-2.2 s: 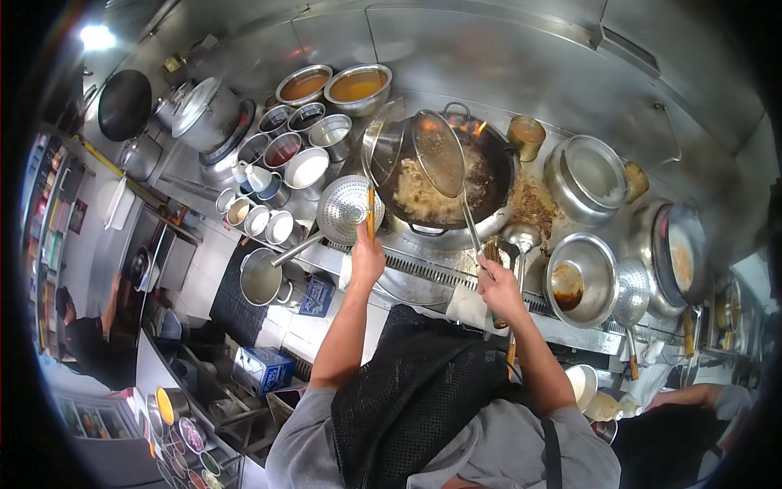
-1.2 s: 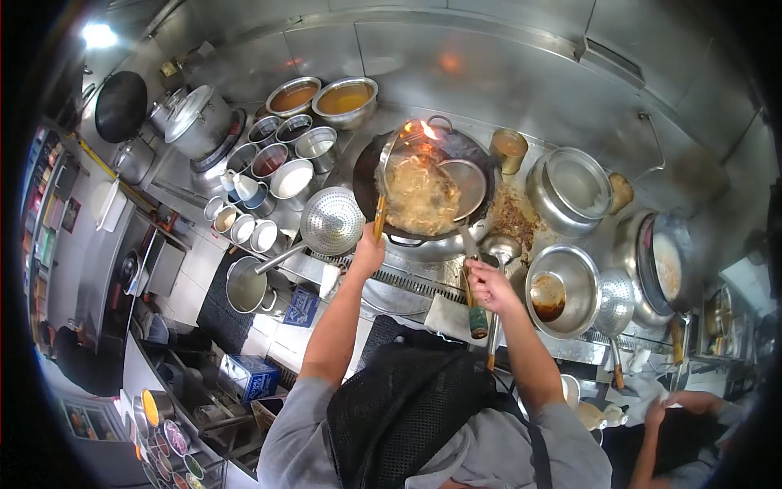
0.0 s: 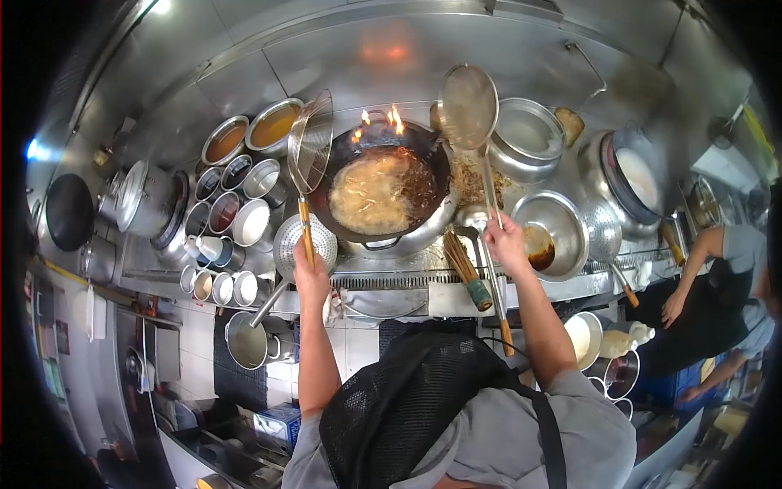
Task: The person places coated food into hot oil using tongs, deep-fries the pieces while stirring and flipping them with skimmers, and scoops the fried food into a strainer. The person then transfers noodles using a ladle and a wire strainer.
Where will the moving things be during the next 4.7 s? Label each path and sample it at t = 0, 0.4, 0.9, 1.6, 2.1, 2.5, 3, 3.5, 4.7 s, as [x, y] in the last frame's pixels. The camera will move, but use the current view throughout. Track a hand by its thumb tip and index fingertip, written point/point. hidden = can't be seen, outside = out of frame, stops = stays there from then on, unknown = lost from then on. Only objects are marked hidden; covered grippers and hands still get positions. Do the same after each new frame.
wire spider strainer with wooden handle: [310, 153] [315, 146] [310, 154] [326, 181] [304, 168] [307, 161] [314, 172] [346, 169] [315, 148]
fine mesh skimmer with metal handle: [470, 115] [481, 145] [367, 177] [431, 141] [430, 190] [485, 142] [462, 124] [413, 176] [375, 167]
left hand: [318, 257]/[303, 238] [321, 254]/[306, 236] [324, 259]/[306, 240] [336, 273]/[319, 256] [324, 270]/[305, 253] [326, 264]/[306, 247] [328, 266]/[311, 249] [345, 255]/[333, 234] [297, 245]/[289, 222]
right hand: [489, 223]/[482, 215] [514, 240]/[513, 227] [437, 260]/[429, 251] [485, 227]/[479, 216] [482, 271]/[473, 266] [509, 251]/[501, 242] [505, 237]/[502, 228] [445, 242]/[440, 237] [410, 273]/[404, 263]

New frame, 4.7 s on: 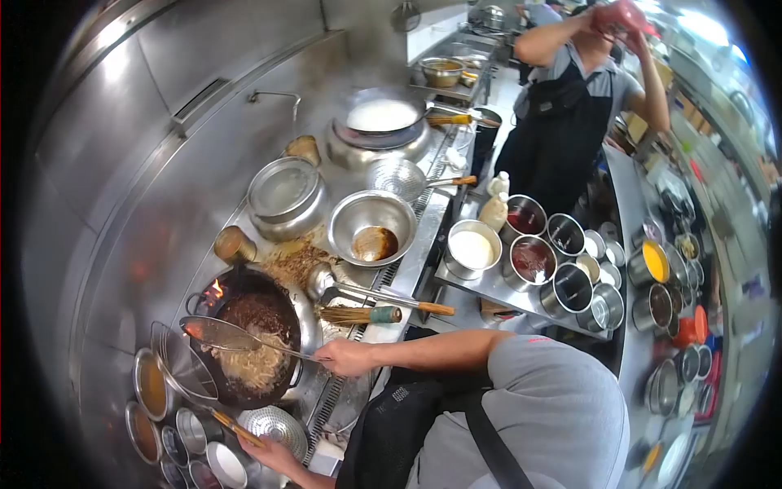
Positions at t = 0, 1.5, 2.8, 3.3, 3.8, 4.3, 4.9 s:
wire spider strainer with wooden handle: [186, 369] [185, 378] [193, 380] [186, 386] [179, 368] [208, 228] [322, 240]
fine mesh skimmer with metal handle: [226, 335] [230, 284] [228, 342] [235, 354] [246, 240] [303, 219] [364, 173]
left hand: [261, 439]/[237, 433] [260, 443]/[236, 438] [272, 444]/[248, 441] [271, 449]/[247, 447] [271, 440]/[245, 435] [255, 344]/[232, 325] [363, 322]/[348, 311]
right hand: [328, 364]/[318, 363] [332, 315]/[323, 307] [347, 358]/[333, 354] [338, 368]/[326, 366] [343, 302]/[330, 293] [377, 282]/[361, 269] [432, 275]/[420, 263]

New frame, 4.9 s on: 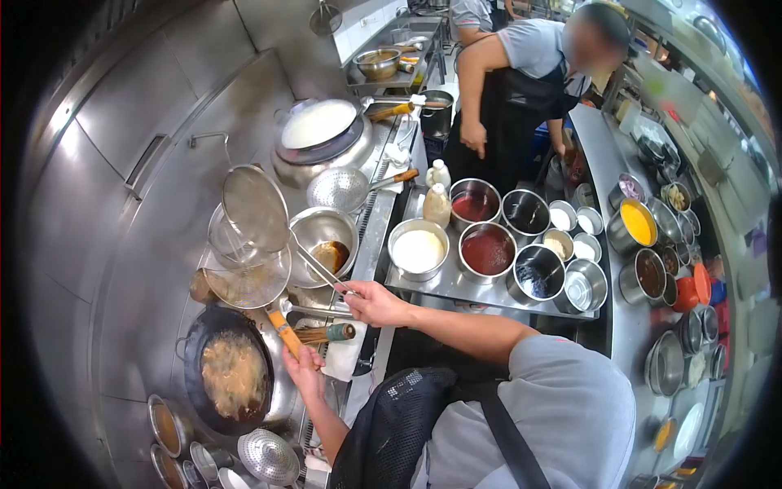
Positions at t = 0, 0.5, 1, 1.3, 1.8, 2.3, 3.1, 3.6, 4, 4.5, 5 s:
wire spider strainer with wooden handle: [250, 279] [327, 251] [313, 261] [238, 316] [199, 420] [189, 416] [194, 401] [186, 418] [188, 423] [182, 432] [180, 417]
fine mesh skimmer with metal handle: [258, 214] [323, 214] [256, 236] [203, 251] [209, 368] [172, 338] [218, 379] [203, 360] [193, 382] [180, 373] [196, 284]
batch of fried battered strips: [233, 373] [233, 373] [233, 373] [233, 373] [233, 373] [233, 373] [229, 393] [213, 374] [218, 393] stops
left hand: [302, 349]/[289, 339] [361, 305]/[361, 307] [357, 293]/[358, 295] [323, 370]/[310, 365] [269, 457]/[258, 459] [258, 456]/[246, 457] [258, 442]/[244, 443] [261, 455]/[247, 456] [263, 460]/[250, 461] [259, 467]/[245, 468] [255, 459]/[241, 462]
right hand: [345, 299]/[335, 288] [401, 275]/[387, 273] [382, 275]/[363, 276] [337, 292]/[322, 289] [284, 372]/[280, 368] [246, 334]/[241, 330] [276, 374]/[274, 378] [268, 365]/[268, 367] [267, 384]/[261, 379] [262, 383]/[260, 380] [275, 308]/[271, 306]

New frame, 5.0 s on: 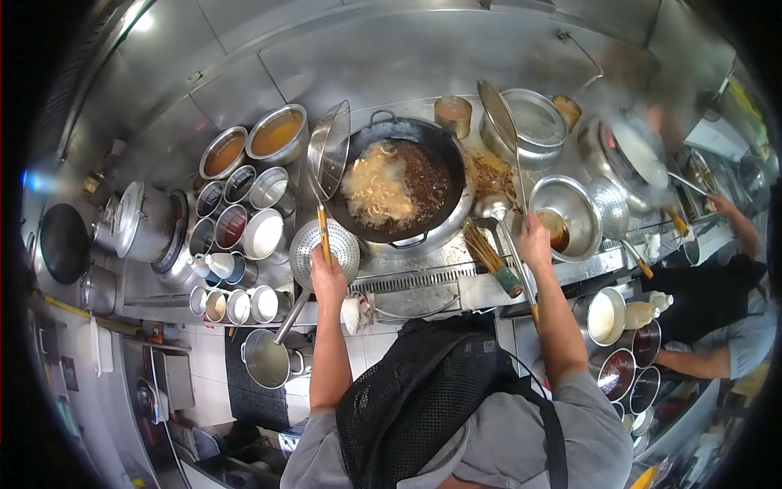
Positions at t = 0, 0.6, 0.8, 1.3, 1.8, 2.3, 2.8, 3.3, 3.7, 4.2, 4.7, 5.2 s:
wire spider strainer with wooden handle: [328, 156] [337, 156] [337, 162] [328, 153] [378, 182] [301, 160] [341, 173] [360, 185] [374, 186] [363, 175] [325, 142] [317, 145]
fine mesh skimmer with metal handle: [500, 122] [446, 122] [423, 129] [421, 120] [444, 158] [402, 152] [433, 155] [410, 195] [397, 155] [424, 114] [429, 177] [386, 206]
batch of fried battered strips: [380, 186] [380, 186] [380, 186] [380, 186] [398, 192] [385, 194] [385, 194] [378, 200] [375, 168] [345, 172] [305, 136] [295, 142]
left hand: [333, 259]/[319, 245] [338, 251]/[325, 238] [336, 258]/[325, 243] [327, 246]/[317, 229] [336, 266]/[331, 248] [308, 278]/[292, 262] [337, 278]/[325, 260] [382, 274]/[361, 250] [402, 244]/[399, 242] [378, 257]/[376, 248] [342, 241]/[339, 229] [340, 238]/[336, 226]
right hand: [526, 222]/[524, 216] [496, 216]/[491, 209] [480, 204]/[473, 197] [490, 218]/[485, 210] [477, 252]/[471, 243] [456, 220]/[450, 214] [499, 224]/[492, 218] [457, 260]/[447, 255] [454, 254]/[447, 242] [495, 215]/[488, 205] [517, 227]/[507, 223] [481, 249]/[467, 247]

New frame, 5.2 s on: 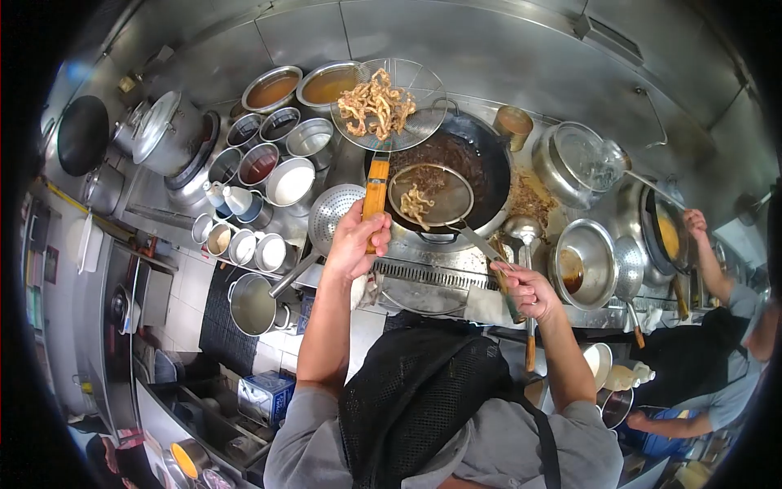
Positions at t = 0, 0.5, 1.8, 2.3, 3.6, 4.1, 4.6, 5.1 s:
wire spider strainer with wooden handle: [389, 114] [386, 143] [397, 85] [403, 108] [384, 117] [383, 119] [389, 117] [412, 123]
fine mesh skimmer with metal handle: [433, 198] [498, 134] [439, 160] [446, 142] [425, 189] [487, 124] [449, 172] [426, 179]
batch of fried battered strips: [375, 105] [373, 137] [399, 66] [405, 93] [376, 104] [380, 105] [388, 102] [417, 110]
left hand: [382, 218]/[380, 203] [397, 230]/[392, 225] [371, 216]/[371, 195] [381, 226]/[381, 208] [366, 240]/[367, 223] [366, 246]/[365, 228] [373, 246]/[371, 226] [387, 247]/[387, 230]
right hand: [511, 271]/[497, 264] [543, 243]/[536, 232] [502, 237]/[494, 230] [506, 238]/[496, 232] [499, 272]/[486, 266] [531, 219]/[527, 212] [509, 251]/[500, 244] [495, 270]/[482, 262]

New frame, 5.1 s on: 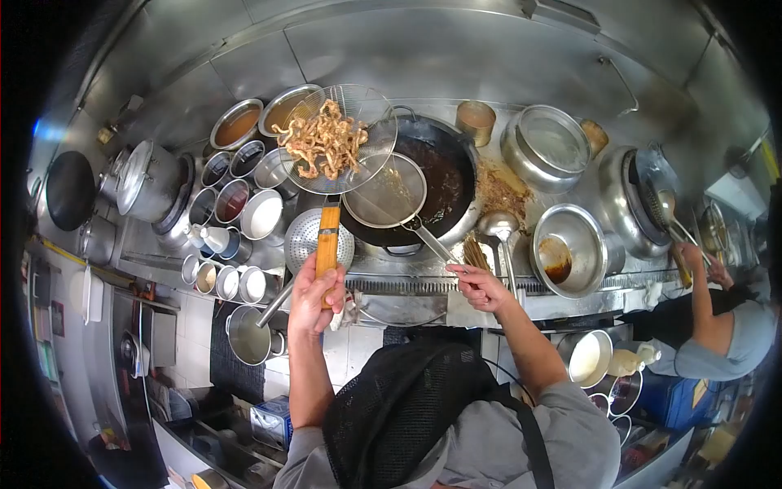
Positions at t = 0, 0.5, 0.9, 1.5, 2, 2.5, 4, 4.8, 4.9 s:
wire spider strainer with wooden handle: [340, 147] [354, 171] [364, 170] [384, 170] [478, 156] [549, 338] outside outside outside
fine mesh skimmer with metal handle: [386, 192] [487, 129] [521, 165] [585, 249] [577, 258] stops
batch of fried battered strips: [323, 141] [342, 166] [353, 163] [378, 163] [457, 143] [531, 299] outside stops
left hand: [334, 273]/[333, 255] [352, 276]/[351, 263] [359, 274]/[358, 261] [374, 266]/[371, 256] [458, 288]/[457, 276] [417, 343]/[425, 339] outside outside [488, 488]/[490, 486]
right hand: [463, 275]/[450, 268] [505, 249]/[500, 237] [526, 255]/[527, 247] [542, 324]/[535, 329] [447, 269]/[434, 279] [494, 413]/[491, 407] outside outside outside

